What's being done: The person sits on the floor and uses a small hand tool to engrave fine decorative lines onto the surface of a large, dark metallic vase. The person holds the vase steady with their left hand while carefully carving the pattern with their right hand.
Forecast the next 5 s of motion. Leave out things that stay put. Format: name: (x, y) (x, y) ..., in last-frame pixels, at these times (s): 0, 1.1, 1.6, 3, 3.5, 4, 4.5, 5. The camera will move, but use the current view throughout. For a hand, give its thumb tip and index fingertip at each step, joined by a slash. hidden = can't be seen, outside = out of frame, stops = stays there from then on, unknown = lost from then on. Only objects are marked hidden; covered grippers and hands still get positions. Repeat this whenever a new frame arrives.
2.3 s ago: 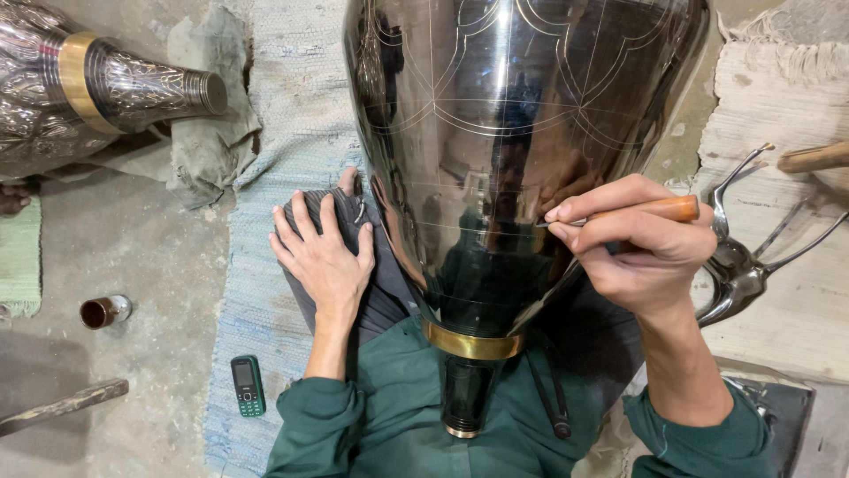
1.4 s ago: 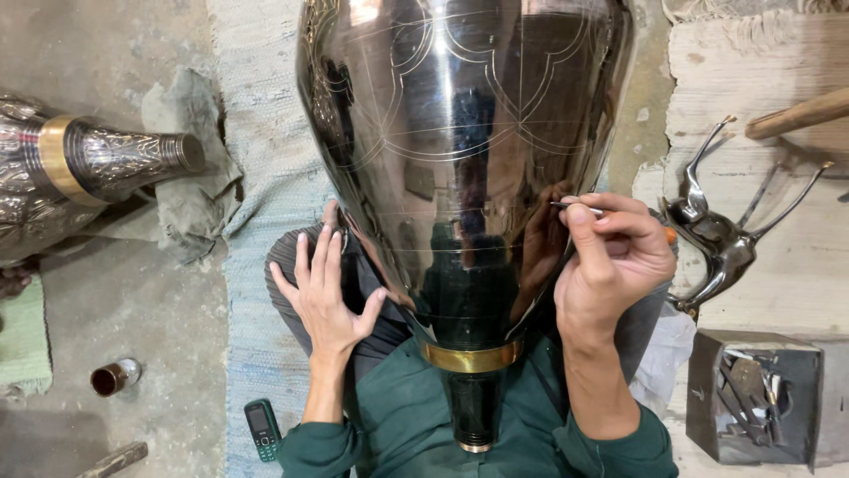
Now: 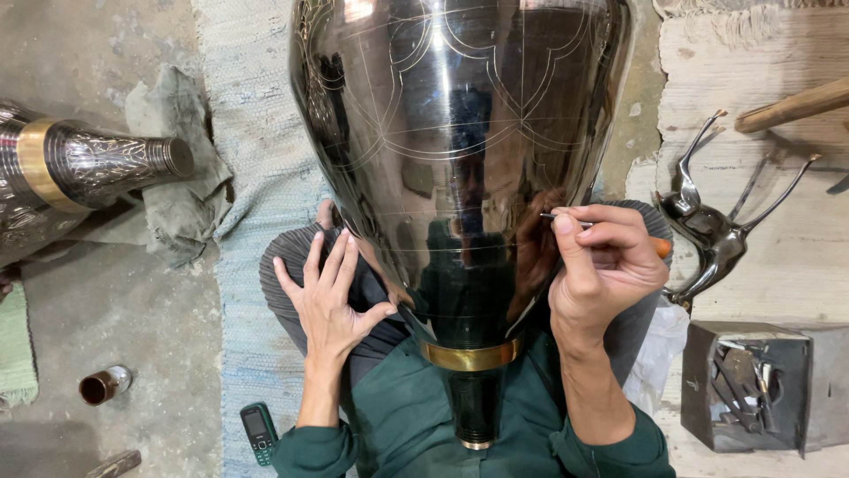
orange-handled engraving tool: (608, 231) (584, 259) (629, 201) (632, 174) (628, 179) (629, 183) (626, 193) (626, 208)
left hand: (400, 304)/(353, 238) (398, 303)/(353, 236) (401, 304)/(353, 236) (356, 273)/(311, 236) (356, 274)/(310, 235) (357, 274)/(312, 235) (359, 273)/(314, 231) (374, 289)/(345, 233)
right hand: (563, 217)/(581, 237) (538, 244)/(553, 264) (597, 193)/(620, 208) (583, 163)/(607, 181) (579, 170)/(601, 191) (580, 177)/(601, 197) (576, 184)/(600, 200) (577, 197)/(599, 216)

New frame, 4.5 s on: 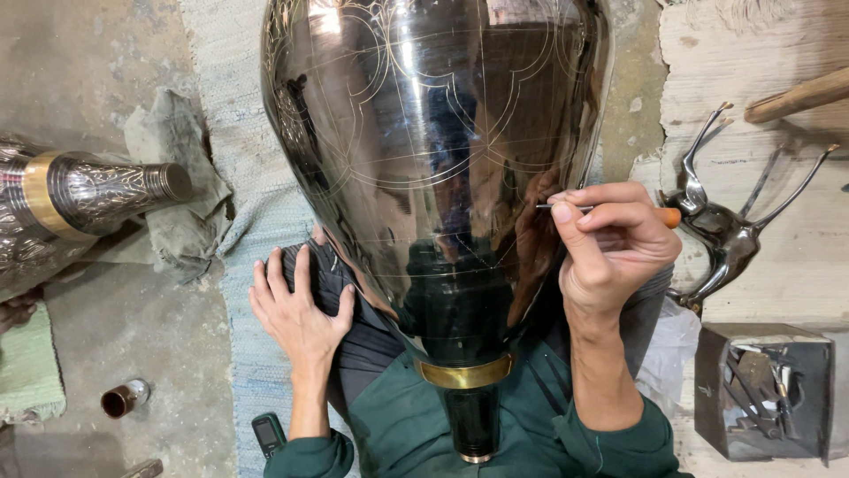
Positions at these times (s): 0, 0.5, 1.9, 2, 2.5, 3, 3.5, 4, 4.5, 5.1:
large dark engraved metal vase: (442, 177) (446, 177) (453, 169) (452, 174) (464, 154) (470, 157) stops
orange-handled engraving tool: (609, 211) (609, 227) hidden hidden (662, 55) (492, 165) (481, 173) (501, 183) (511, 198) (515, 214)
left hand: (352, 287)/(304, 248) (367, 302)/(335, 249) (373, 332)/(333, 245) (354, 329)/(335, 241) (348, 283)/(357, 225) (362, 274)/(357, 272) stops
right hand: (558, 202)/(582, 219) (559, 216)/(581, 236) outside outside/(600, 14) (598, 63)/outside (439, 177)/(437, 160) (430, 184)/(427, 182) (442, 186)/(447, 194) (446, 187)/(456, 201) (450, 202)/(462, 219)

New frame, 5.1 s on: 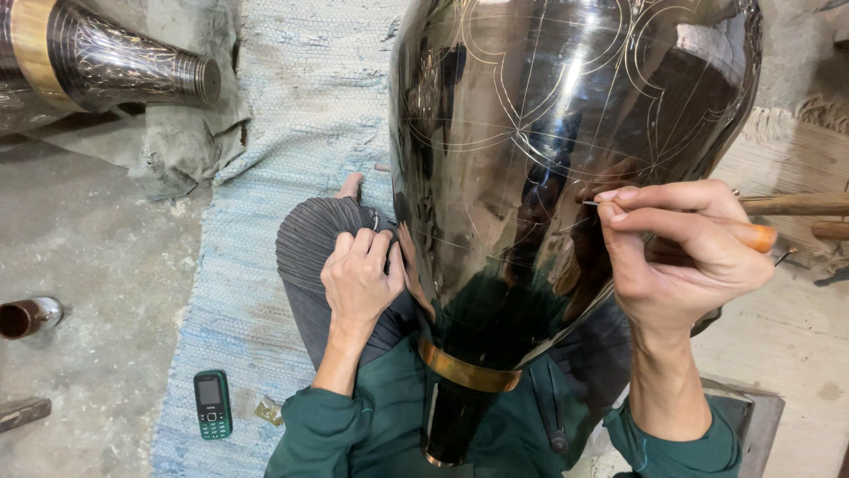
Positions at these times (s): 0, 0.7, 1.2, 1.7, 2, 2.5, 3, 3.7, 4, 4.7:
large dark engraved metal vase: (547, 170) (545, 172) (543, 172) (540, 174) (539, 177) (535, 178) (531, 181) (526, 185) (524, 187) (519, 189)
orange-handled engraving tool: (682, 220) (677, 232) (678, 231) (678, 219) (701, 228) (659, 257) (654, 258) (661, 263) (660, 268) (655, 279)
right hand: (603, 194)/(616, 212) (596, 214)/(611, 229) (596, 224)/(612, 239) (610, 226)/(611, 235) (625, 227)/(640, 234) (601, 241)/(624, 239) (590, 238)/(603, 247) (589, 245)/(604, 257) (590, 253)/(604, 263) (594, 264)/(603, 276)

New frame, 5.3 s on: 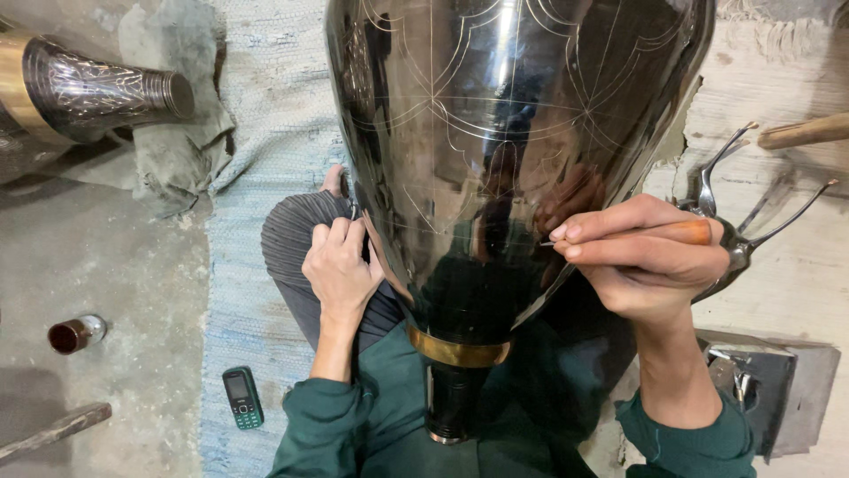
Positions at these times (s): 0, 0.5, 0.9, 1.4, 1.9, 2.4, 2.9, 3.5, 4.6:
large dark engraved metal vase: (501, 150) (501, 152) (498, 153) (496, 154) (494, 154) (494, 155) (494, 152) (513, 137) (509, 132)
orange-handled engraving tool: (630, 236) (645, 218) (640, 223) (636, 231) (628, 244) (622, 255) (618, 259) hidden (625, 228)
left hand: (373, 233)/(364, 229) (375, 238)/(366, 227) (377, 236)/(367, 229) (377, 235)/(366, 231) (376, 234)/(365, 231) (376, 235)/(365, 231) (375, 235)/(367, 232) (375, 245)/(358, 195) (396, 250)/(360, 195)
right hand: (567, 230)/(573, 243) (586, 201)/(608, 204) (580, 200)/(591, 224) (575, 209)/(586, 233) (567, 222)/(583, 241) (559, 231)/(577, 253) (559, 237)/(577, 256) (726, 16)/(666, 26) (569, 212)/(594, 205)

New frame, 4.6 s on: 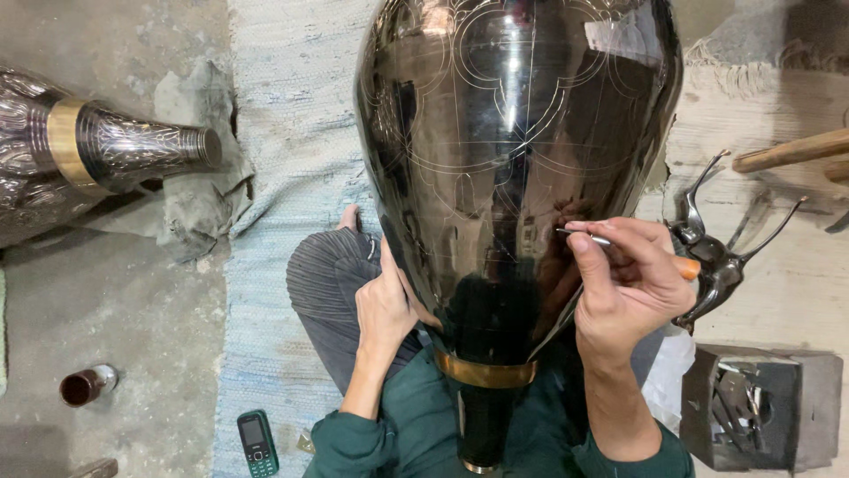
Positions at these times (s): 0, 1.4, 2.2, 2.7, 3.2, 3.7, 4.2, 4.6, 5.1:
orange-handled engraving tool: (627, 250) (619, 263) (607, 281) (601, 287) (602, 289) (593, 295) (636, 239) (651, 215) (647, 214)
right hand: (576, 238)/(598, 231) (564, 238)/(575, 247) (552, 252)/(564, 264) (548, 257)/(559, 274) (553, 259)/(560, 273) (540, 264)/(546, 281) (588, 225)/(602, 218) (608, 194)/(616, 198) (603, 191)/(611, 195)

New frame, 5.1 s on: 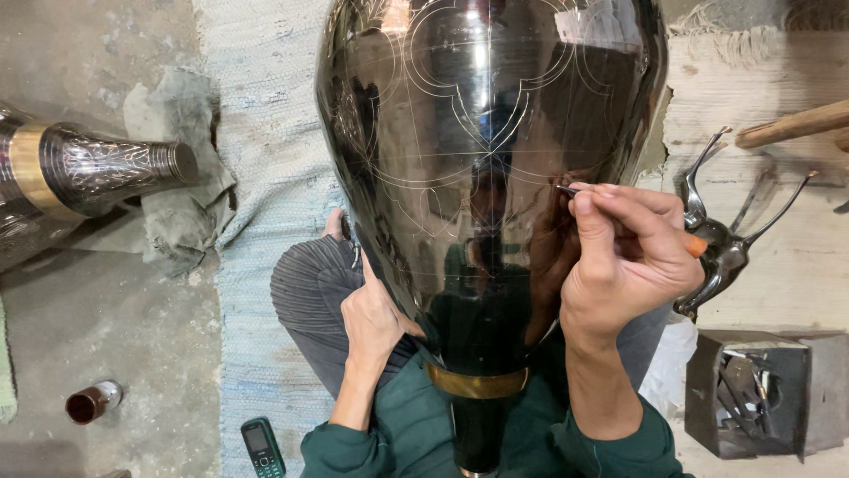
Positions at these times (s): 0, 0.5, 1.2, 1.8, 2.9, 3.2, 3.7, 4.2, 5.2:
large dark engraved metal vase: (488, 175) (491, 173) (487, 175) (485, 175) (489, 176) (489, 176) (488, 175) (490, 172) (493, 154)
orange-handled engraving tool: (631, 216) (630, 216) (627, 219) (622, 221) (617, 249) (612, 253) (607, 256) (712, 139) (671, 177)
left hand: (404, 299)/(359, 245) (403, 298)/(359, 246) (394, 289)/(358, 241) (392, 286)/(358, 238) (393, 288)/(360, 240) (393, 288)/(360, 240) (391, 285)/(359, 239) (379, 274)/(360, 234) (378, 277)/(363, 227)
right hand: (584, 192)/(592, 197) (578, 193)/(586, 205) (569, 198)/(578, 208) (563, 202)/(575, 212) (563, 226)/(574, 236) (557, 226)/(572, 234) (547, 229)/(560, 237) (720, 97)/(685, 93) (593, 180)/(618, 119)

